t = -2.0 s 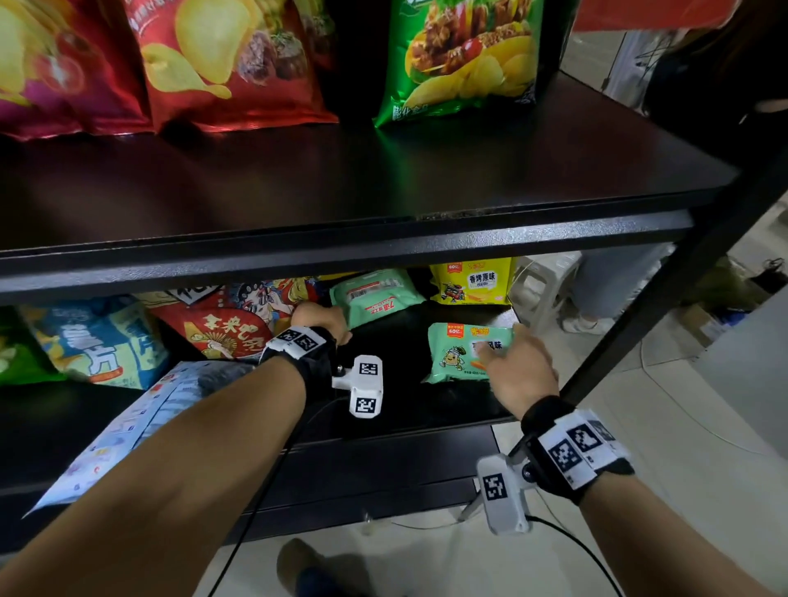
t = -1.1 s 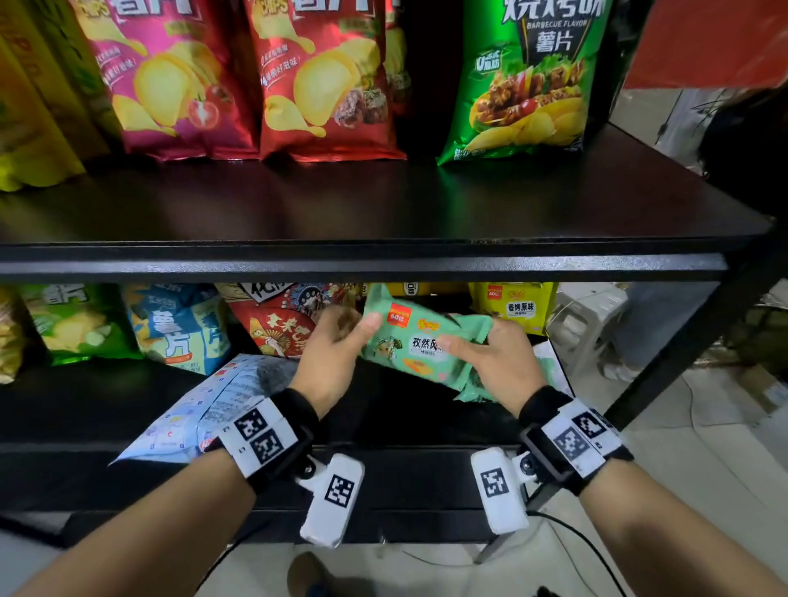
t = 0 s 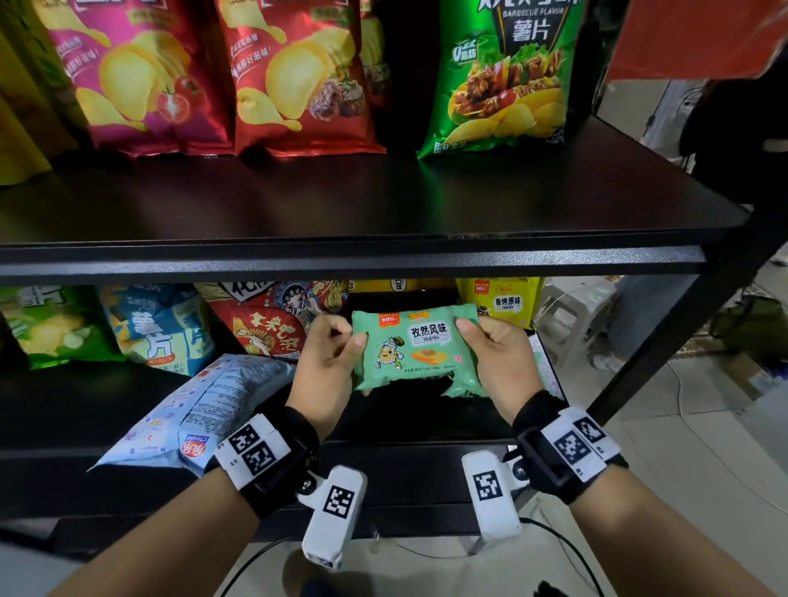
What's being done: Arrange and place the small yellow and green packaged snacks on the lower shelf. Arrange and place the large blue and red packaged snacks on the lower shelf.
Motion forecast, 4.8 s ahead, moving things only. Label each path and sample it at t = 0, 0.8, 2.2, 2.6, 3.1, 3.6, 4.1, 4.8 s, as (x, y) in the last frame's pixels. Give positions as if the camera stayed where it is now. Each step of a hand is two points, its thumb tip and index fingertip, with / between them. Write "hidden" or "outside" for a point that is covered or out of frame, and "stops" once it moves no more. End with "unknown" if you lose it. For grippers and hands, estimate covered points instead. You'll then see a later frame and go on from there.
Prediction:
small mint-green snack packet: (415, 350) (409, 357) (401, 323) (411, 304) hidden hidden hidden hidden
small mint-green snack packet: hidden hidden (491, 369) (476, 372) (433, 327) (416, 305) (409, 291) (403, 302)
light blue shrimp chip bag: (199, 412) (199, 412) (199, 412) (199, 412) (199, 412) (199, 412) (199, 412) (187, 401)
large red rice crust bag: (271, 316) (271, 316) (271, 316) (271, 316) (271, 316) (271, 316) (271, 316) (246, 317)
left hand: (357, 334)/(351, 337) (356, 314)/(351, 344) (382, 324)/(370, 304) (386, 292)/(375, 302) unknown
right hand: (460, 321)/(453, 340) (462, 329)/(470, 366) (493, 366)/(527, 370) (475, 379)/(492, 367) (433, 334)/(458, 315) (433, 306)/(465, 285) (386, 312)/(410, 281) (292, 296)/(320, 289)

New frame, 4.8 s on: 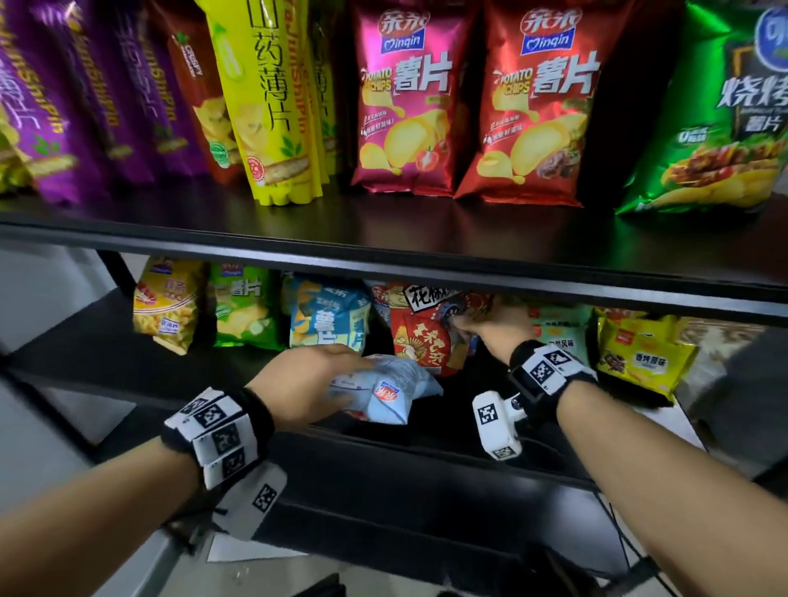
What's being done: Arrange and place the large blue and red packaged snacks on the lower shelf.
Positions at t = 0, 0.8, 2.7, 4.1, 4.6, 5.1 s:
light blue shrimp chip bag: (379, 386) (390, 414) (373, 385) stops
large red rice crust bag: (428, 326) (503, 358) (283, 360) (171, 281) (86, 202) outside
large blue and red rice crust bag: hidden hidden (451, 327) (478, 412) (390, 191) (209, 103)
left hand: (355, 395)/(377, 361) (369, 485)/(410, 391) (252, 349)/(248, 331) (123, 258)/(130, 236) (66, 197)/(73, 182) outside
right hand: (451, 316)/(468, 314) (538, 346)/(539, 339) (469, 302)/(475, 299) (489, 386)/(554, 427) (426, 105)/(435, 114) (242, 19)/(285, 85)

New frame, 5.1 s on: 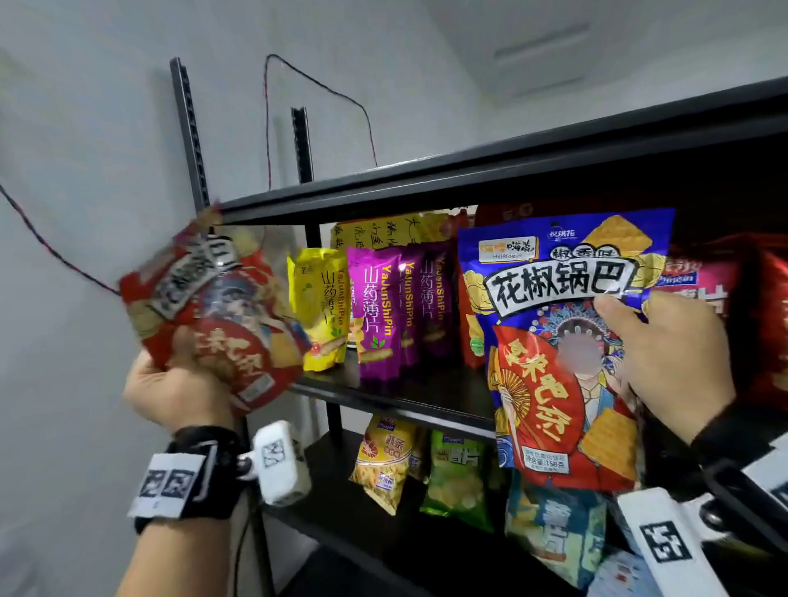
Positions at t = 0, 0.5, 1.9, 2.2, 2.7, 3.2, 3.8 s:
large red rice crust bag: (215, 318) (278, 306) hidden hidden hidden hidden hidden
large blue and red rice crust bag: (566, 345) (526, 341) outside outside outside outside outside
left hand: (179, 324)/(194, 338) (256, 326)/(265, 313) outside/(724, 367) outside/(736, 348) outside outside outside
right hand: (598, 294)/(652, 342) (557, 291)/(594, 338) outside outside outside outside outside

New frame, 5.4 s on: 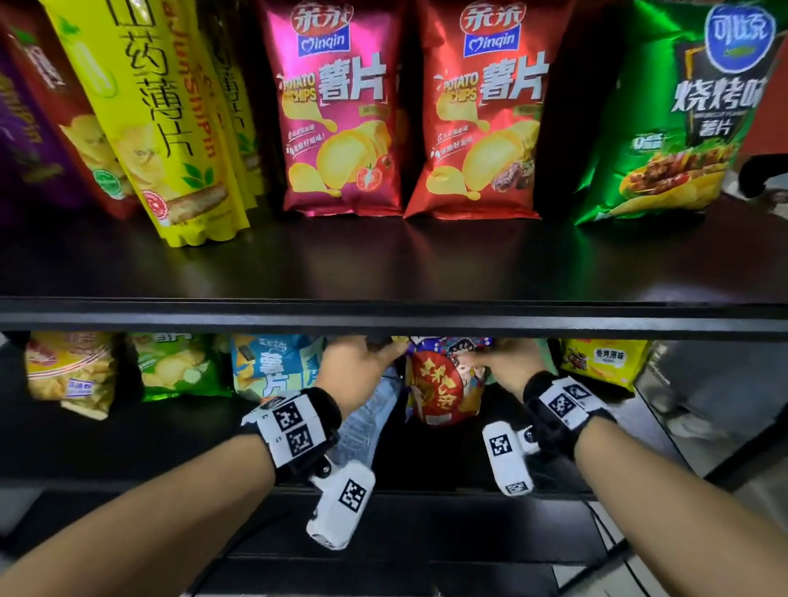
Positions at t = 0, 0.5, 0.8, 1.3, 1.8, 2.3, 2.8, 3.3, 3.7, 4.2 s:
light blue shrimp chip bag: (354, 355) (354, 355) (370, 356) (396, 358) (473, 371) (482, 441) (482, 437) (492, 419) (475, 423) (484, 437)
large blue and red rice crust bag: (445, 375) (438, 359) (433, 344) stops

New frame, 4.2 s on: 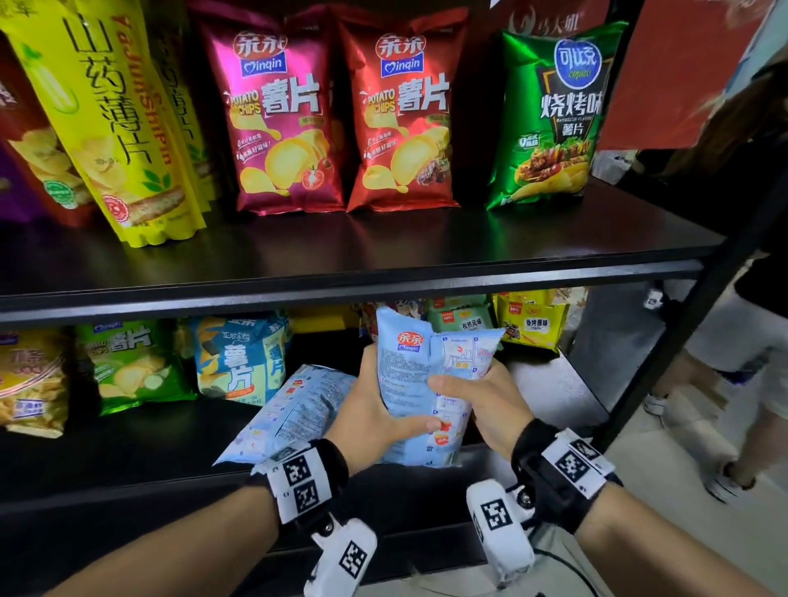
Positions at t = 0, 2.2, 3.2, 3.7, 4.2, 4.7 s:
light blue shrimp chip bag: (289, 415) (305, 405) (347, 388) (362, 400) (374, 387) (332, 382)
light blue shrimp chip bag: (427, 386) (335, 345) (328, 334) (325, 329) stops
left hand: (437, 419)/(403, 356) (293, 446)/(317, 388) (352, 361)/(351, 346) (361, 383)/(352, 359) (399, 397)/(373, 342) (351, 393)/(347, 362)
right hand: (428, 383)/(424, 356) (332, 327)/(337, 325) (366, 358)/(361, 342) (379, 352)/(366, 365) (383, 351)/(374, 354) (390, 386)/(366, 370)

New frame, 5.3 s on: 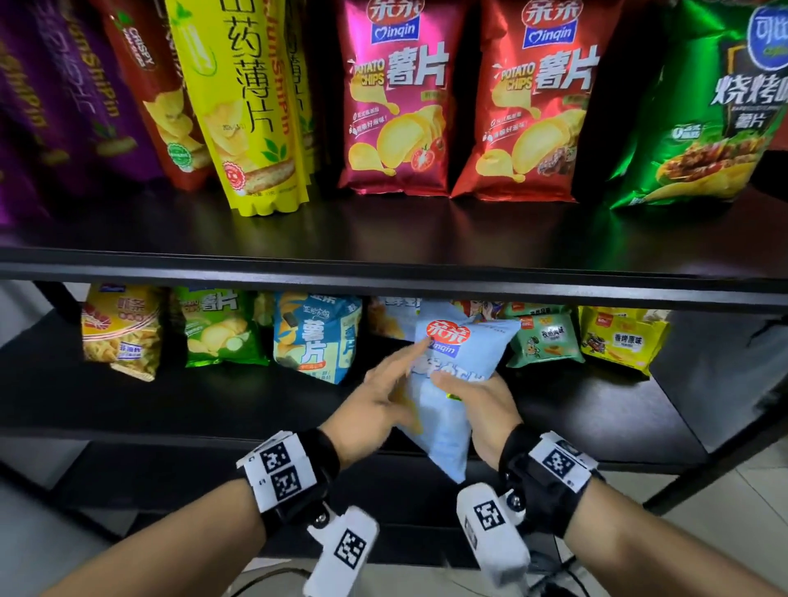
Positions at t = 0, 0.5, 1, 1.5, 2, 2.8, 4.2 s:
light blue shrimp chip bag: (451, 382) (408, 336) (399, 333) stops
teal seaweed potato chip bag: (316, 334) (316, 335) (323, 340) (308, 369) (321, 405) (331, 402) (331, 377)
left hand: (412, 423)/(430, 343) (306, 341)/(266, 303) (324, 344)/(290, 315) (319, 394)/(280, 347) (300, 350)/(306, 360) (315, 368)/(305, 363) (340, 410)/(274, 328)
right hand: (433, 380)/(434, 358) (418, 336)/(421, 321) (436, 344)/(439, 331) (329, 376)/(340, 339) (332, 354)/(328, 348) (352, 348)/(329, 363) (348, 425)/(331, 385)

